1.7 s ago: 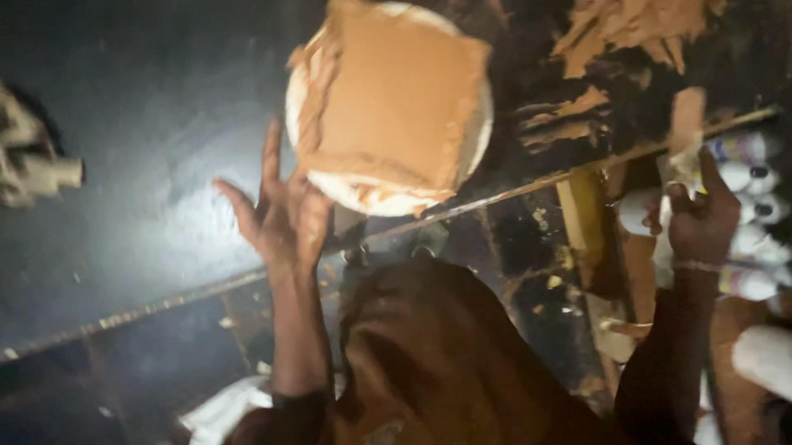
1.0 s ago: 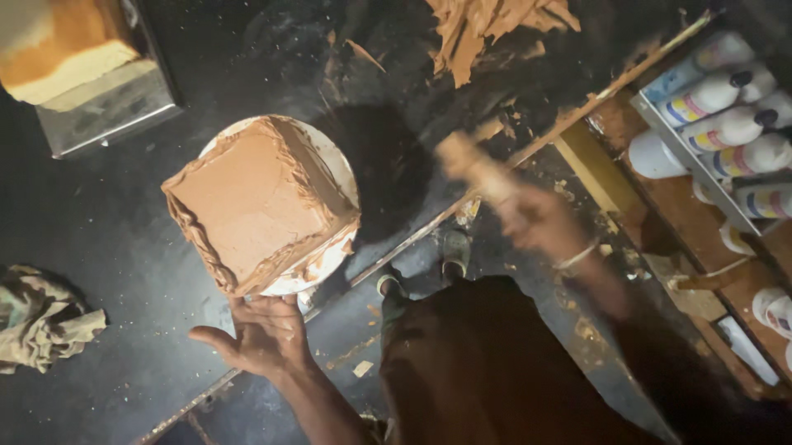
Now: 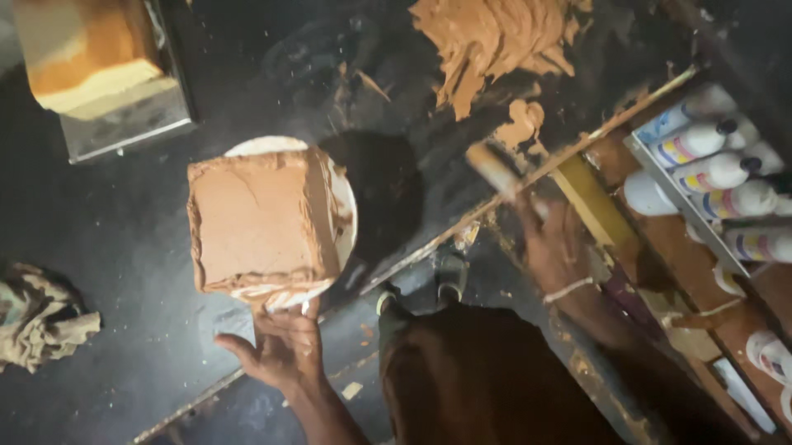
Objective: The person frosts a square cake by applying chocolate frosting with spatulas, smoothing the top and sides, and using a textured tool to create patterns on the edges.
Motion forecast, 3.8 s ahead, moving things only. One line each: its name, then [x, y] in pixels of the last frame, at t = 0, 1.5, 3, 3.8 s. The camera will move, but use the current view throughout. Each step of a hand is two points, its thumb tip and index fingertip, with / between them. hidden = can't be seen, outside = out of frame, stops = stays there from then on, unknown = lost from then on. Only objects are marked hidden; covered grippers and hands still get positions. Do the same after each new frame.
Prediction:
square chocolate-frosted cake: [260, 222] [267, 250] [246, 244] [247, 243]
round white cake turntable: [280, 225] [277, 262] [255, 252] [252, 250]
long metal icing spatula: [505, 180] [331, 201] [338, 181] [444, 214]
left hand: [215, 344]/[249, 272] [192, 307]/[211, 300] [226, 334]/[231, 322] [253, 335]/[248, 302]
right hand: [527, 224]/[520, 188] [353, 224]/[332, 184] [364, 205]/[344, 164] [487, 282]/[474, 243]

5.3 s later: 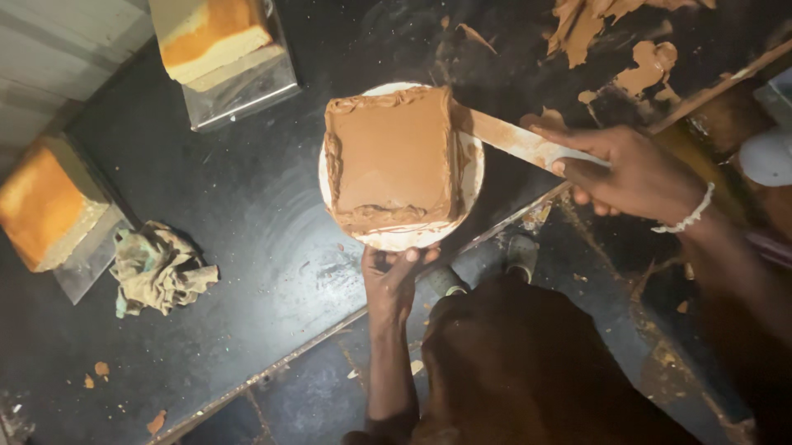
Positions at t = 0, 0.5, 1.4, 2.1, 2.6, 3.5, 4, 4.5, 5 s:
square chocolate-frosted cake: [391, 161] [384, 173] [407, 163] [400, 158] [398, 157] [401, 162] [409, 157] [398, 151] [394, 161]
round white cake turntable: [401, 169] [397, 179] [415, 172] [410, 165] [407, 163] [411, 169] [418, 161] [405, 154] [402, 166]
long metal icing spatula: [530, 146] [550, 258] [541, 155] [575, 255] [567, 241] [542, 220] [564, 240] [571, 225] [565, 232]
left hand: [415, 250]/[400, 221] [425, 256]/[416, 229] [366, 243]/[365, 236] [386, 248]/[381, 228] [376, 254]/[380, 238] [385, 253]/[380, 235] [406, 262]/[396, 231] [371, 277]/[393, 234] [411, 253]/[466, 205]
right hand: [555, 173]/[542, 140] [601, 279]/[572, 245] [579, 187]/[565, 149] [624, 275]/[600, 245] [602, 276]/[588, 252] [607, 245]/[585, 226] [586, 273]/[583, 247] [606, 259]/[589, 232] [594, 254]/[582, 230]

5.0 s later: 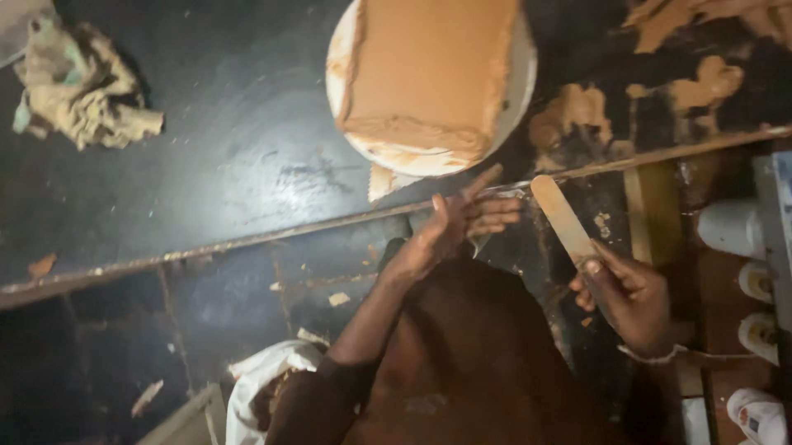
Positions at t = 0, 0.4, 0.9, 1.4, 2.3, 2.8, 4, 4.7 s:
square chocolate-frosted cake: [429, 72] [429, 72] [429, 72] [429, 72] [469, 82] [471, 85] [477, 86] [480, 85]
round white cake turntable: [431, 77] [431, 77] [431, 77] [431, 77] [463, 92] [465, 101] [468, 99] [472, 97]
long metal icing spatula: [572, 232] [606, 246] [623, 264] [682, 210] [628, 131] [597, 126] [574, 81] [545, 39]
left hand: [434, 200]/[499, 167] [547, 214]/[579, 168] [683, 247]/[674, 175] [442, 211]/[450, 198] [387, 173]/[395, 162] [420, 194]/[436, 183] stops
right hand: [592, 264]/[589, 237] [626, 281]/[625, 252] [651, 291]/[628, 267] [739, 248]/[716, 227] [649, 200]/[654, 151] [631, 199]/[629, 151] [630, 162]/[594, 103] [596, 122]/[560, 61]

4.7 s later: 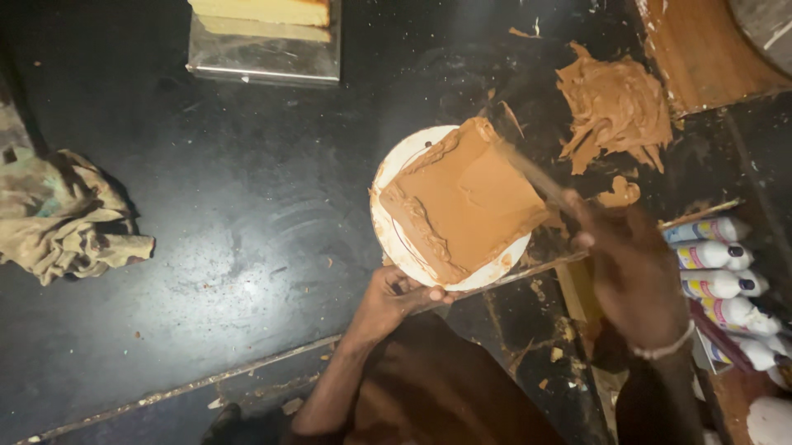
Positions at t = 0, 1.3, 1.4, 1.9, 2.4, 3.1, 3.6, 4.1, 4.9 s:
long metal icing spatula: [547, 185] [544, 196] [519, 232] [526, 210] [556, 202] [518, 258] [555, 211] [532, 192] [535, 205]
left hand: [440, 294]/[445, 283] [392, 254]/[398, 237] [390, 255]/[396, 237] [390, 258]/[395, 234] [391, 259]/[396, 233] [381, 245]/[385, 222] [398, 256]/[400, 229] [399, 256]/[400, 228] [386, 247]/[391, 221]
right hand: [587, 244]/[566, 204] [599, 262]/[574, 223] [585, 279]/[558, 236] [586, 266]/[559, 220] [607, 258]/[576, 215] [591, 300]/[566, 269] [600, 272]/[586, 243] [581, 246]/[559, 216] [595, 271]/[570, 238]

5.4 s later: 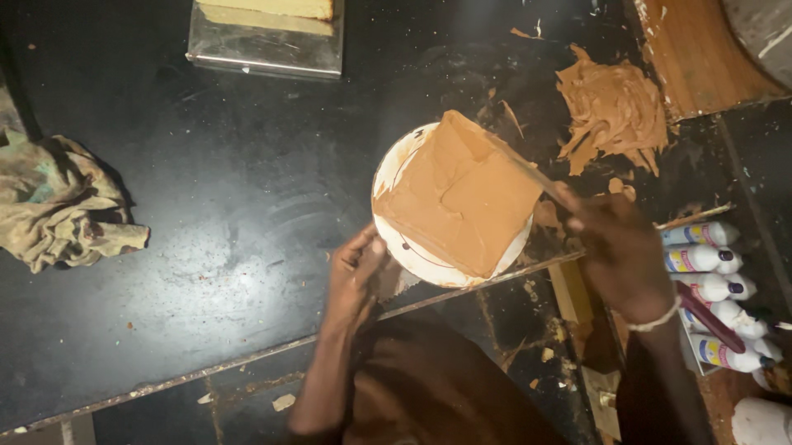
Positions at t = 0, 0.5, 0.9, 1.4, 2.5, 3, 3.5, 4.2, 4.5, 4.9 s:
square chocolate-frosted cake: [460, 194] [460, 194] [460, 197] [463, 204] [454, 194] [457, 192] [456, 199] [447, 202] [447, 192] [442, 192]
round white cake turntable: [453, 204] [450, 203] [452, 206] [451, 212] [443, 204] [448, 201] [448, 210] [441, 208] [438, 201] [433, 200]
long metal icing spatula: [540, 180] [561, 176] [544, 173] [560, 178] [606, 199] [595, 222] [544, 194] [512, 202] [509, 202] [504, 211]
left hand: [383, 242]/[389, 217] [379, 233]/[383, 206] [382, 246]/[385, 218] [377, 237]/[383, 212] [384, 256]/[376, 223] [370, 235]/[373, 218] [380, 244]/[379, 225] [410, 285]/[407, 263] [393, 271]/[392, 247] [426, 299]/[428, 274]
right hand: [583, 232]/[564, 198] [603, 248]/[587, 200] [581, 228]/[564, 195] [608, 240]/[587, 200] [608, 271]/[597, 234] [617, 278]/[604, 240] [589, 236]/[574, 207] [574, 240]/[546, 209] [578, 242]/[547, 208] [571, 250]/[541, 213]

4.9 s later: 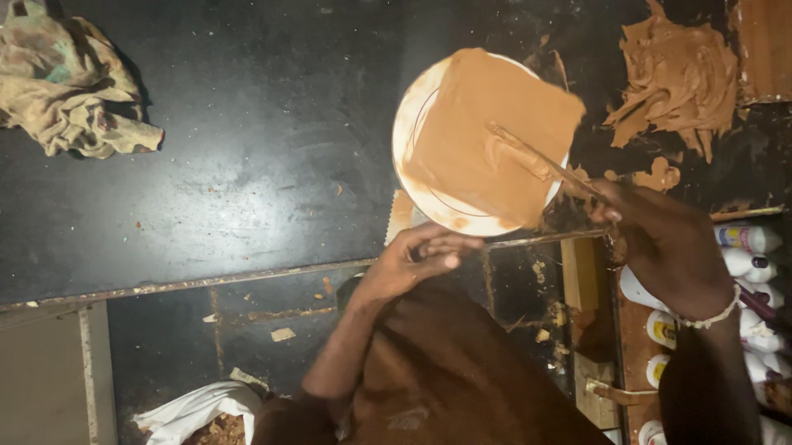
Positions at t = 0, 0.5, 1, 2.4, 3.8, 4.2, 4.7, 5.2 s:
square chocolate-frosted cake: [491, 137] [490, 132] [489, 132] [494, 138] [484, 139] [472, 147] [471, 140] [472, 130]
long metal icing spatula: [557, 169] [559, 170] [565, 166] [560, 172] [535, 294] [661, 251] [512, 258] [630, 206]
left hand: [451, 250]/[457, 225] [459, 255]/[466, 225] [467, 246]/[469, 217] [423, 218]/[429, 206] [451, 238]/[451, 217] [434, 243]/[433, 216] [435, 233]/[434, 206] [431, 224]/[429, 196]
right hand: [624, 225]/[602, 177] [624, 228]/[601, 177] [629, 223]/[606, 174] [624, 226]/[594, 188] [601, 295]/[570, 268] [651, 279]/[668, 257] [520, 294]/[522, 267] [614, 236]/[610, 242]

